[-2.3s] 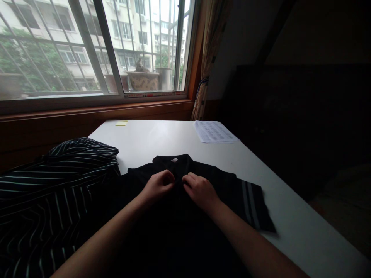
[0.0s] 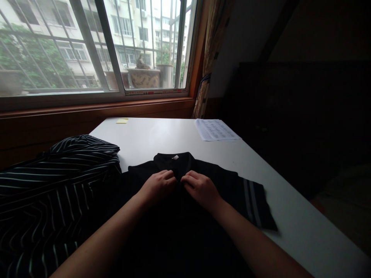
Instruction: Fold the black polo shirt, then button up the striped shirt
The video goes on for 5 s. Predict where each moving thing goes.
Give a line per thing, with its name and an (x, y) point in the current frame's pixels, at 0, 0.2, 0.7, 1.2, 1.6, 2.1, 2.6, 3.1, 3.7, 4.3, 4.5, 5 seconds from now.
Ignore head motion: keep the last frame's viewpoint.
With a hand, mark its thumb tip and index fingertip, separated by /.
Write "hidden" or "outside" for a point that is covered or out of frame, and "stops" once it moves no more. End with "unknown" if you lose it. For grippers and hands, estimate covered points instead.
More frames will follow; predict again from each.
right hand: (185, 183)/(181, 183) (186, 182)/(181, 183) (187, 182)/(183, 181) (184, 181)/(183, 175) (181, 181)/(182, 183) (183, 183)/(186, 184) (184, 184)/(184, 185) (182, 184)/(181, 184) stops

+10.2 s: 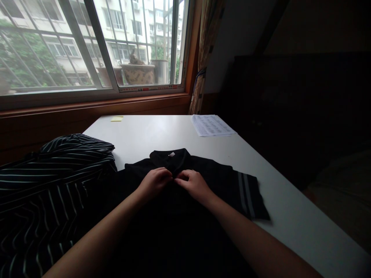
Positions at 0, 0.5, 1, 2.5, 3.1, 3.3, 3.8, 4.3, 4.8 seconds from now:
left hand: (172, 178)/(173, 179) (171, 178)/(172, 179) (172, 177)/(172, 178) (171, 182)/(176, 182) (170, 182)/(175, 181) (171, 186)/(177, 185) (171, 186)/(177, 185) (173, 192)/(178, 191) (173, 195)/(179, 193)
right hand: (176, 179)/(176, 181) (176, 179)/(176, 181) (176, 178)/(176, 180) (182, 173)/(177, 165) (184, 172)/(179, 166) (184, 172)/(180, 166) unknown

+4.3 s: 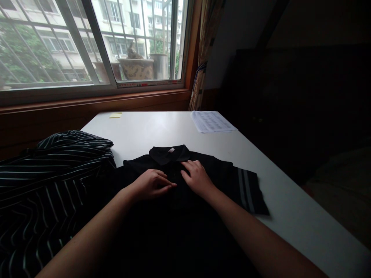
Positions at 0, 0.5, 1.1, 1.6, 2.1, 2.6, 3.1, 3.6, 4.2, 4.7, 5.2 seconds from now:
left hand: (172, 188)/(177, 187) (172, 192)/(178, 189) (171, 185)/(177, 185) (169, 183)/(177, 181) (173, 187)/(178, 186) (174, 191)/(179, 188) (176, 190)/(178, 188) (174, 189)/(176, 187) (166, 170)/(172, 163) (166, 172)/(172, 163) (168, 173)/(172, 161)

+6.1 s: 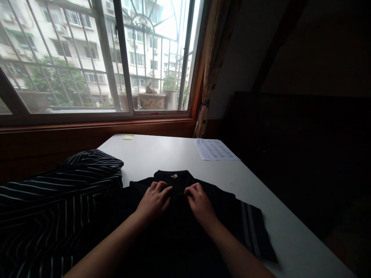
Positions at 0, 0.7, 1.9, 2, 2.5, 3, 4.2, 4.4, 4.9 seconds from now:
black polo shirt: (179, 229) (179, 229) (178, 222) (178, 221) (178, 221) (179, 218) stops
left hand: (169, 199)/(174, 187) (168, 199)/(174, 187) (168, 201)/(176, 187) (168, 201)/(176, 187) (170, 196)/(176, 186) (171, 190)/(175, 188) (175, 187)/(177, 186) (175, 187)/(178, 188) (177, 191)/(179, 193)

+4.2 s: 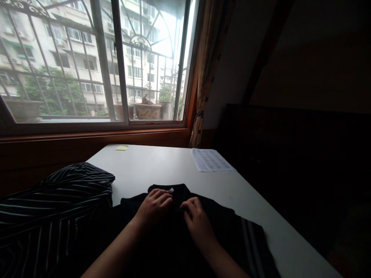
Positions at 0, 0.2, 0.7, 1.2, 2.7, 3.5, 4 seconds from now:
black polo shirt: (174, 239) (175, 240) (175, 240) (176, 240) (175, 247) stops
left hand: (170, 204)/(173, 203) (170, 204)/(174, 205) (173, 209)/(175, 211) (174, 210)/(175, 211) (169, 209)/(172, 210) (173, 209)/(174, 209) (175, 212)/(177, 210)

